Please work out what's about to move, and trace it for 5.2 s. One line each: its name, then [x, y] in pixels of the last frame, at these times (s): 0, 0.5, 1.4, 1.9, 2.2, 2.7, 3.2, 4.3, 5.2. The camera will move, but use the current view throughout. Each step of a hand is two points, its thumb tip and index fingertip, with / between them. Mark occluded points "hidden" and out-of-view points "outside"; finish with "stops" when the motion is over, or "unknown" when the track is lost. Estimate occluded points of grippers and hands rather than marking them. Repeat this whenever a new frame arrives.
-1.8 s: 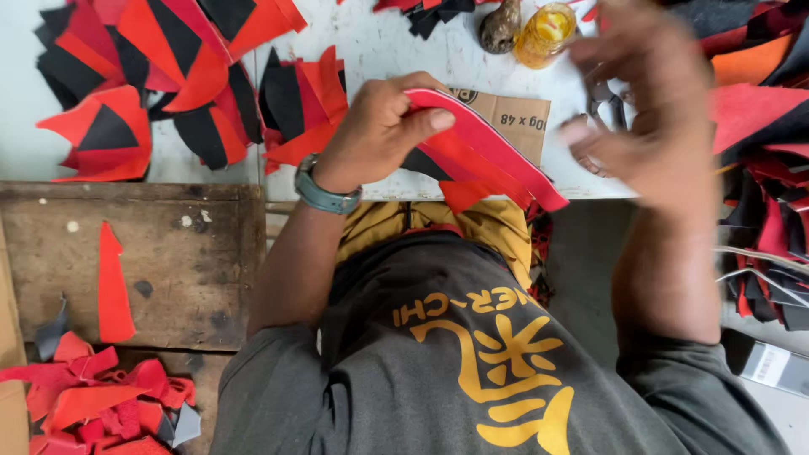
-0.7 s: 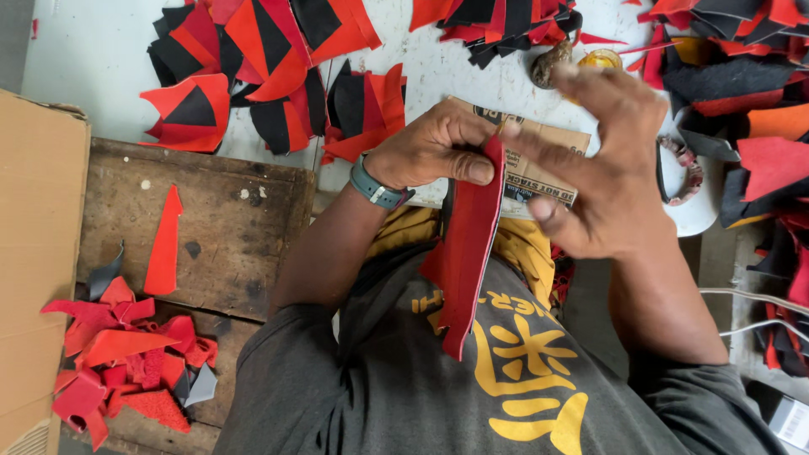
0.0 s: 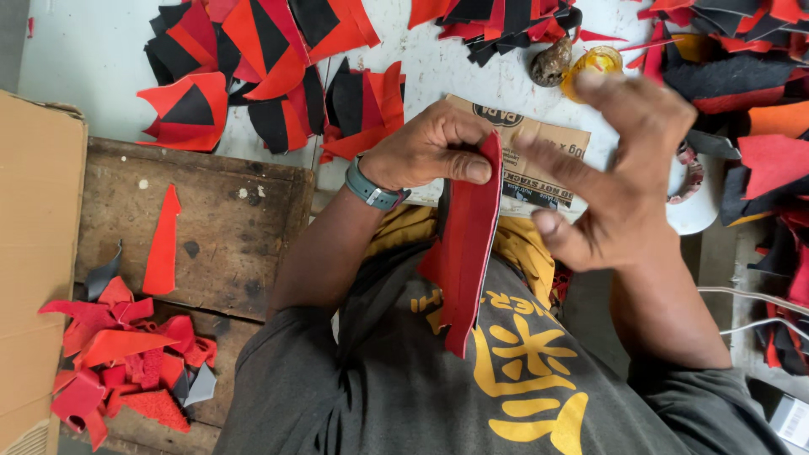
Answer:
red, orange and black striped fabric panel: [465, 240] [463, 195] [515, 206] [501, 198] [515, 164] [532, 84] [504, 75] [494, 108] [463, 86]
left hand: [482, 177]/[492, 176] [463, 138]/[468, 142] [532, 150]/[527, 150] [515, 136]/[505, 137] [514, 109]/[502, 106] [446, 126]/[493, 81] [513, 103]/[514, 93] [490, 136]/[510, 119] [464, 111]/[476, 104]
right hand: [525, 219]/[518, 151] [604, 105]/[608, 75] [590, 198]/[579, 139] [566, 225]/[568, 169] [544, 187]/[605, 97] [584, 106]/[697, 23] [539, 121]/[626, 43] [561, 177]/[566, 106] [607, 100]/[618, 71]

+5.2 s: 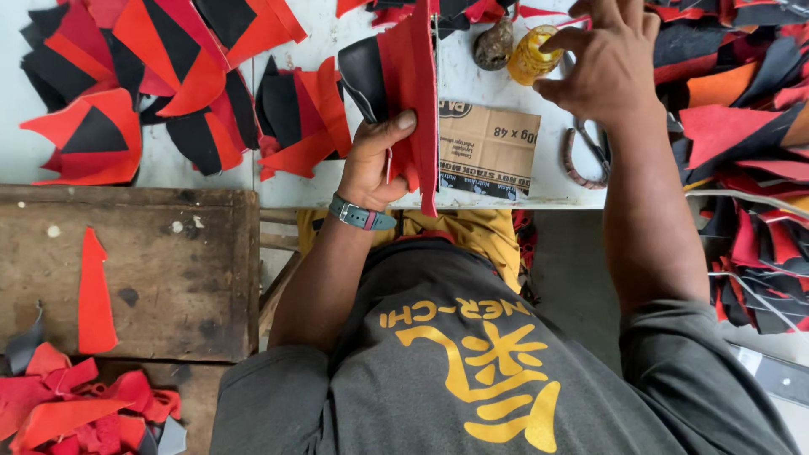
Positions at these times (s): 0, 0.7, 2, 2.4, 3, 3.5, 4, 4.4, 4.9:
red, orange and black striped fabric panel: [402, 91] [435, 75] [432, 97] [417, 74] [409, 67] [410, 71] [405, 69] [424, 88] [418, 86]
left hand: [406, 118]/[418, 108] [439, 95]/[456, 87] [437, 129]/[455, 110] [419, 102]/[444, 92] [419, 95]/[433, 84] [412, 93]/[437, 82] [409, 90]/[434, 80] [428, 105]/[455, 105] [423, 106]/[454, 100]
right hand: [549, 87]/[557, 57] [502, 217]/[486, 163] [508, 170]/[499, 85] [498, 267]/[462, 213] [503, 247]/[476, 181] [479, 242]/[462, 175] [481, 267]/[464, 199] [475, 215]/[468, 143] [478, 237]/[465, 175]

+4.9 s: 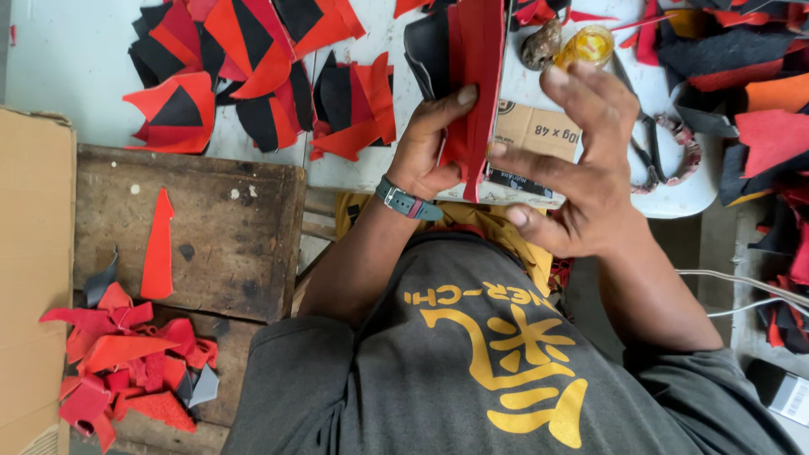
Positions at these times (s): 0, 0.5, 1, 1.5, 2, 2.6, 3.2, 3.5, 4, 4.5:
red, orange and black striped fabric panel: [463, 73] [433, 73] [442, 68] [466, 66] [457, 64] [470, 77] [457, 69] [450, 68] [425, 74] [452, 54]
left hand: [465, 91]/[496, 89] [436, 102]/[455, 95] [446, 84]/[462, 77] [467, 77]/[487, 74] [461, 76]/[485, 75] [467, 95]/[495, 98] [460, 87]/[483, 82] [452, 86]/[479, 83] [430, 97]/[451, 92] [454, 69]/[470, 64]
right hand: [507, 211]/[499, 152] [606, 85]/[617, 47] [595, 90]/[604, 55] [529, 200]/[511, 157] [520, 226]/[507, 183] [517, 180]/[510, 127] [501, 233]/[487, 177] [488, 258]/[475, 213] [592, 85]/[602, 57] [592, 97]/[600, 60]

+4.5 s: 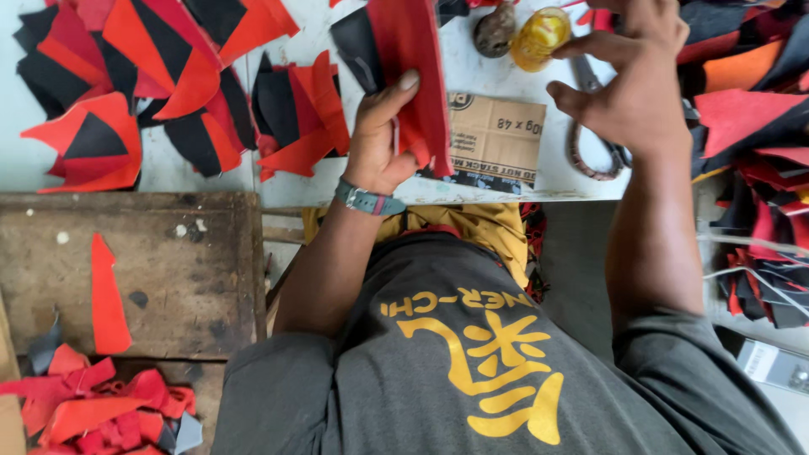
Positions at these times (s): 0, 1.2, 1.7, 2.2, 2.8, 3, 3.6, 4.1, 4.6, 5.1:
red, orange and black striped fabric panel: [404, 58] [432, 96] [407, 99] outside outside stops
left hand: [409, 79]/[425, 70] [431, 128]/[446, 97] [404, 138]/[411, 106] outside outside outside outside outside outside [399, 1]/outside
right hand: [557, 96]/[563, 56] [493, 182]/[488, 117] [524, 121]/[547, 40] [490, 133]/[502, 77] [486, 116]/[510, 48] [449, 46]/outside [436, 16]/outside [432, 9]/outside outside outside

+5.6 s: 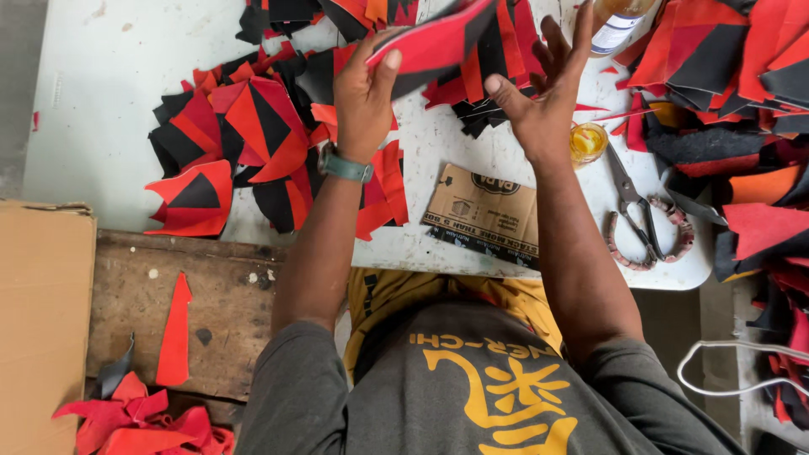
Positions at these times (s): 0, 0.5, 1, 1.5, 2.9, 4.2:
red and black triangle-patterned fabric panel: [427, 48] [569, 142] [541, 182] [532, 198] [510, 218] [492, 242]
left hand: [397, 58]/[399, 35] outside [500, 214]/[498, 152] [507, 221]/[510, 204] [501, 176]/[496, 158] [512, 217]/[516, 207]
right hand: [487, 83]/[588, 12] [573, 170]/[658, 97] [581, 222]/[677, 133] [572, 223]/[679, 151] [595, 246]/[665, 160] [658, 366]/[599, 268]

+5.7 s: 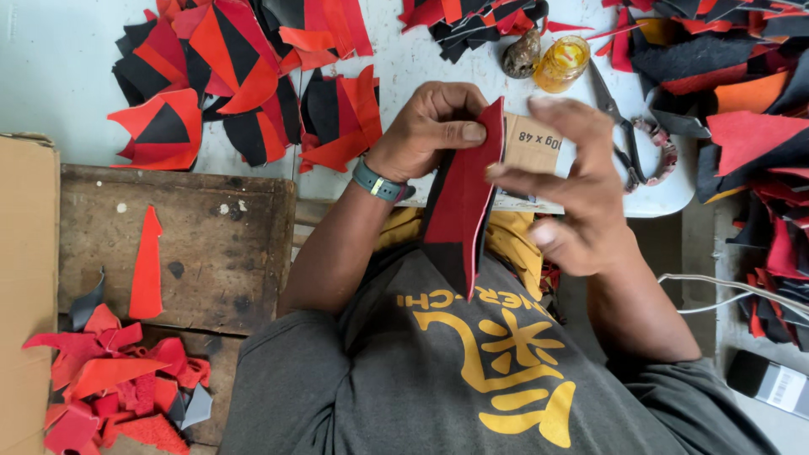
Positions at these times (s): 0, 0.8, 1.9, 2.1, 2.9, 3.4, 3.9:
red and black triangle-patterned fabric panel: [465, 196] [465, 184] [488, 143] [484, 154] [489, 117] [505, 78] [479, 71]
left hand: [482, 135]/[486, 129] [472, 127]/[476, 118] [488, 88]/[492, 78] [491, 100]/[492, 92] [476, 67]/[462, 50] [446, 124]/[468, 74] [449, 98]/[436, 57]
right hand: [521, 218]/[498, 152] [556, 162]/[577, 115] [543, 160]/[534, 108] [533, 147]/[527, 92] [511, 144]/[591, 44] [534, 94]/[626, 11] [525, 137]/[606, 50]

